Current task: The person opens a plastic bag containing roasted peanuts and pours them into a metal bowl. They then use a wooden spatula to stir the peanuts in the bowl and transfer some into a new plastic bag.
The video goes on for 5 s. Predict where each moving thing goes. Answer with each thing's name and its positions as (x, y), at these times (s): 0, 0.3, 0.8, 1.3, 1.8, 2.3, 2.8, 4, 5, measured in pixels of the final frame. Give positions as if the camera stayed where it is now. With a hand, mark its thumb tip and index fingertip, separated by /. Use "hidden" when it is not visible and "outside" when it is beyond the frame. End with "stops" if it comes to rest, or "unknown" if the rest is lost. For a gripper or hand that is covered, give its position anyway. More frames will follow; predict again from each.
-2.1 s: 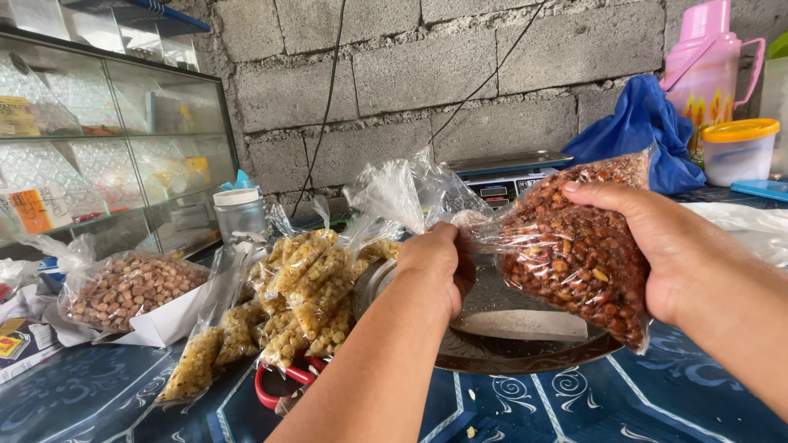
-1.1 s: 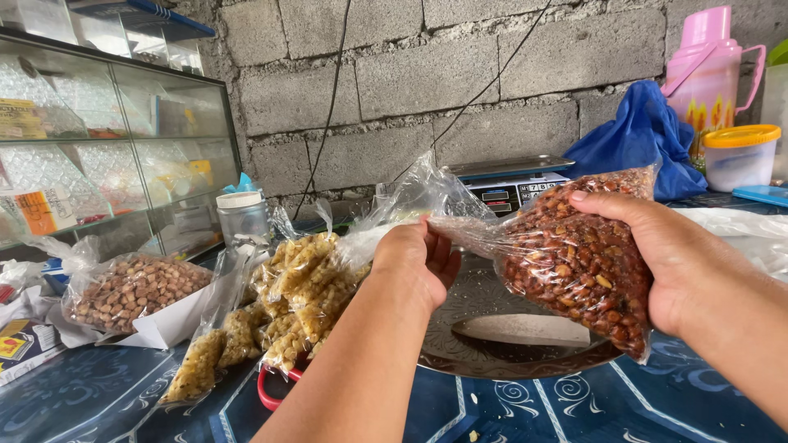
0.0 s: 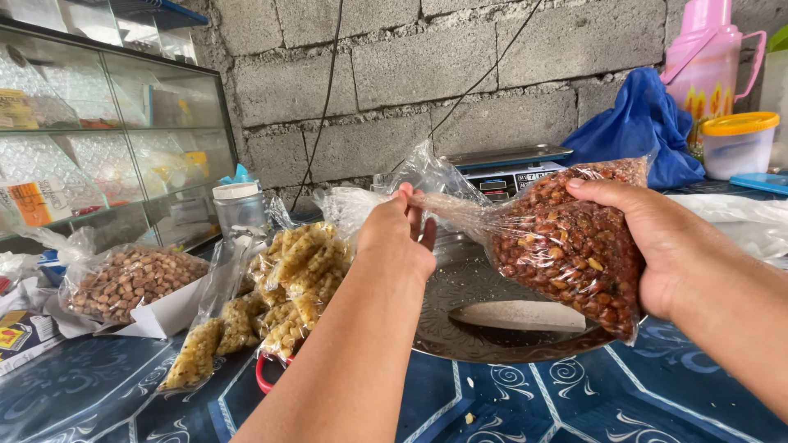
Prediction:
left hand: (396, 193)/(407, 190) (376, 191)/(420, 204) (419, 212)/(423, 217) (410, 222)/(427, 207) (440, 236)/(448, 240) (416, 225)/(424, 231) (400, 217)/(413, 233) (436, 213)/(425, 233) (405, 222)/(410, 226)

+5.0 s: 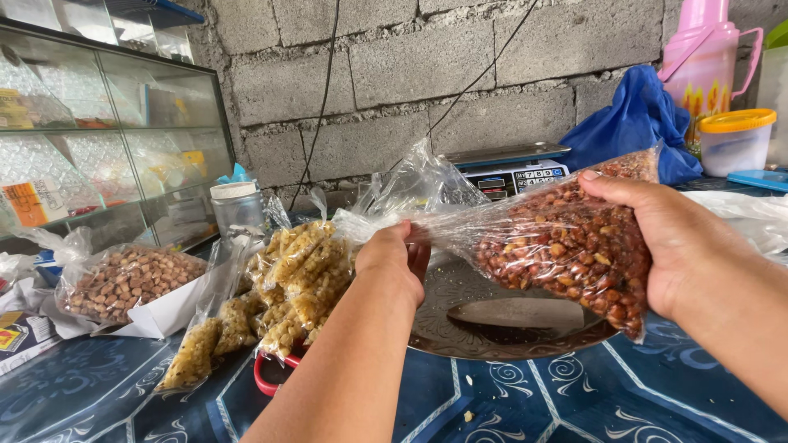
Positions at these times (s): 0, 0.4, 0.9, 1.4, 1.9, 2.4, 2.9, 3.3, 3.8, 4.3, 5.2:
clear plastic bag of red roasted peanuts: (554, 244) (581, 214) (576, 190) (531, 212) (500, 238) (509, 269) (493, 250) (506, 231) (503, 259) (513, 231) (496, 250)
left hand: (403, 221)/(408, 225) (392, 214)/(394, 234) (434, 228)/(439, 239) (514, 181)/(462, 168) (515, 200)/(479, 180) (548, 216)/(515, 199) (475, 163)/(466, 170) (443, 124)/(444, 134) (476, 122)/(480, 135) (465, 118)/(446, 116) (473, 185)/(487, 203)
right hand: (585, 179)/(575, 190) (623, 142)/(615, 152) (618, 95)/(618, 109) (541, 118)/(532, 139) (523, 155)/(518, 162) (529, 174)/(533, 167) (539, 183)/(534, 181) (566, 109)/(570, 107) (493, 241)/(475, 205) (508, 171)/(494, 166) (493, 148)/(484, 106)

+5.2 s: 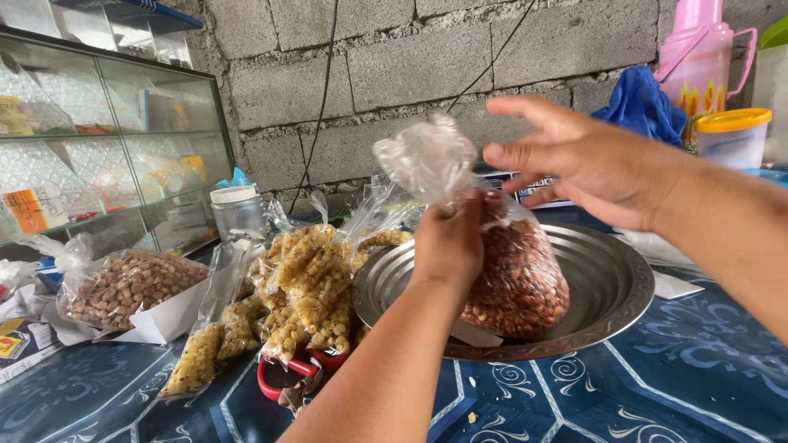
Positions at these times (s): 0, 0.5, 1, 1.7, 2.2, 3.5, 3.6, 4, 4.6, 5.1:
clear plastic bag of red roasted peanuts: (499, 252) (490, 256) (491, 260) (490, 265) (497, 266) (498, 265) (496, 260) (504, 243) (458, 178) (440, 140)
left hand: (474, 188)/(489, 206) (429, 197)/(449, 210) (434, 202)/(454, 210) (446, 215)/(463, 236) (450, 223)/(458, 237) (477, 151)/(490, 170) (480, 144)/(499, 162) (466, 96)/(488, 110) (386, 62)/(408, 69) (407, 74)/(366, 126)
right hand: (494, 151)/(485, 109) (478, 273)/(466, 217) (474, 285)/(450, 239) (467, 300)/(446, 250) (467, 307)/(443, 253) (467, 247)/(454, 239) (468, 239)/(453, 233) (469, 221)/(452, 196) (475, 196)/(470, 202) (501, 161)/(498, 184)

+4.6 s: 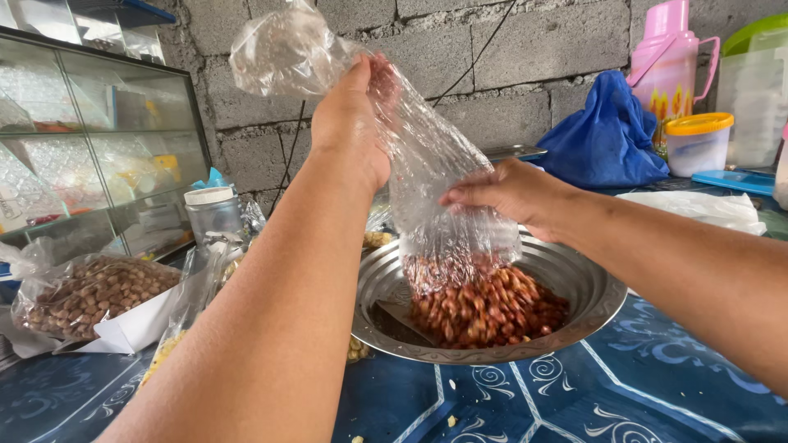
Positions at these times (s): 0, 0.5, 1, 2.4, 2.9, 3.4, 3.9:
clear plastic bag of red roasted peanuts: (431, 178) (416, 139) (411, 135) (576, 167) (645, 186) stops
left hand: (361, 61)/(384, 69) (381, 74)/(342, 126) (368, 97)/(319, 113) (387, 173)/(366, 178) (415, 199)/(403, 177) (406, 176)/(418, 186) (442, 119)/(484, 142)
right hand: (451, 196)/(447, 202) (477, 161)/(475, 184) (476, 201)/(471, 194) (618, 161)/(607, 172) (534, 184)/(536, 187) (500, 173)/(520, 203) (494, 148)/(475, 162)

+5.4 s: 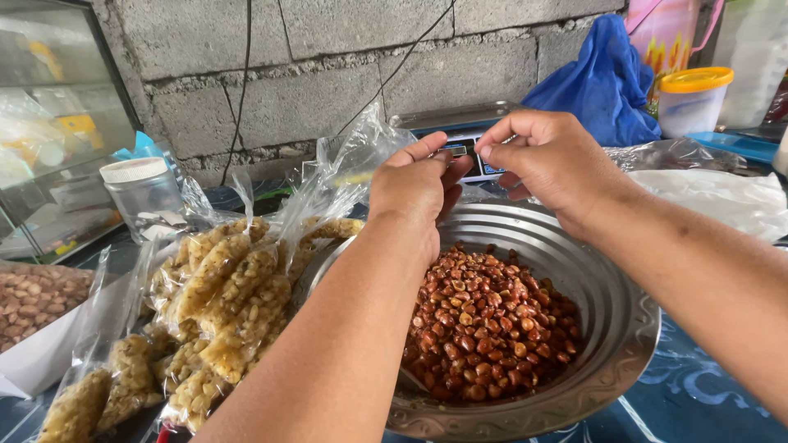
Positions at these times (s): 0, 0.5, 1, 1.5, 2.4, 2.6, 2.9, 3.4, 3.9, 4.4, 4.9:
small plastic tub with yellow lid: (692, 102) (692, 102) (692, 102) (692, 102) (692, 102) (692, 102) (692, 102) (692, 102) (692, 102) (692, 102) (695, 133)
wooden spatula: hidden hidden hidden hidden hidden hidden hidden (705, 154) (726, 154) (775, 192) (739, 193)
left hand: (443, 160)/(443, 139) (420, 140)/(428, 129) (424, 116)/(426, 101) (522, 99)/(531, 91) (662, 108)/(662, 101) (677, 104)/(677, 99) (697, 99)/(696, 91) (698, 102)/(698, 95) (702, 102)/(702, 96) (696, 109)/(698, 104) (731, 128)/(716, 135)
right hand: (482, 150)/(479, 153) (460, 133)/(465, 147) (467, 112)/(467, 126) (542, 74)/(540, 85) (672, 154)/(666, 160) (672, 162)/(666, 157) (683, 155)/(677, 146) (712, 165)/(735, 164) (740, 166)/(748, 164) outside (763, 189)/(764, 186)

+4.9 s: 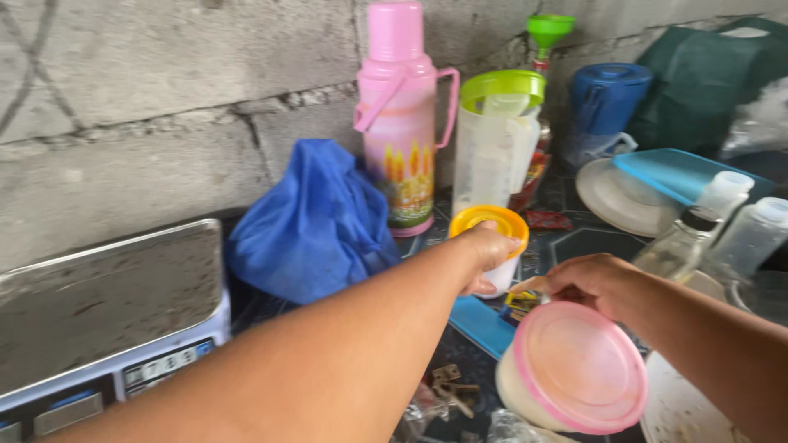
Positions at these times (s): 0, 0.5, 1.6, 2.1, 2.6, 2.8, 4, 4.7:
small plastic tub with yellow lid: (489, 250) (684, 325) stops
wooden spatula: (532, 285) (546, 272) (441, 401) outside outside outside outside outside
narrow clear plastic bag: hidden hidden (267, 312) (114, 422) outside outside outside outside
left hand: (521, 242)/(509, 236) (464, 227)/(455, 214) (362, 346)/(379, 355) outside outside outside outside outside
right hand: (550, 284)/(551, 279) (572, 277)/(570, 267) (505, 430)/(501, 418) outside outside outside outside outside

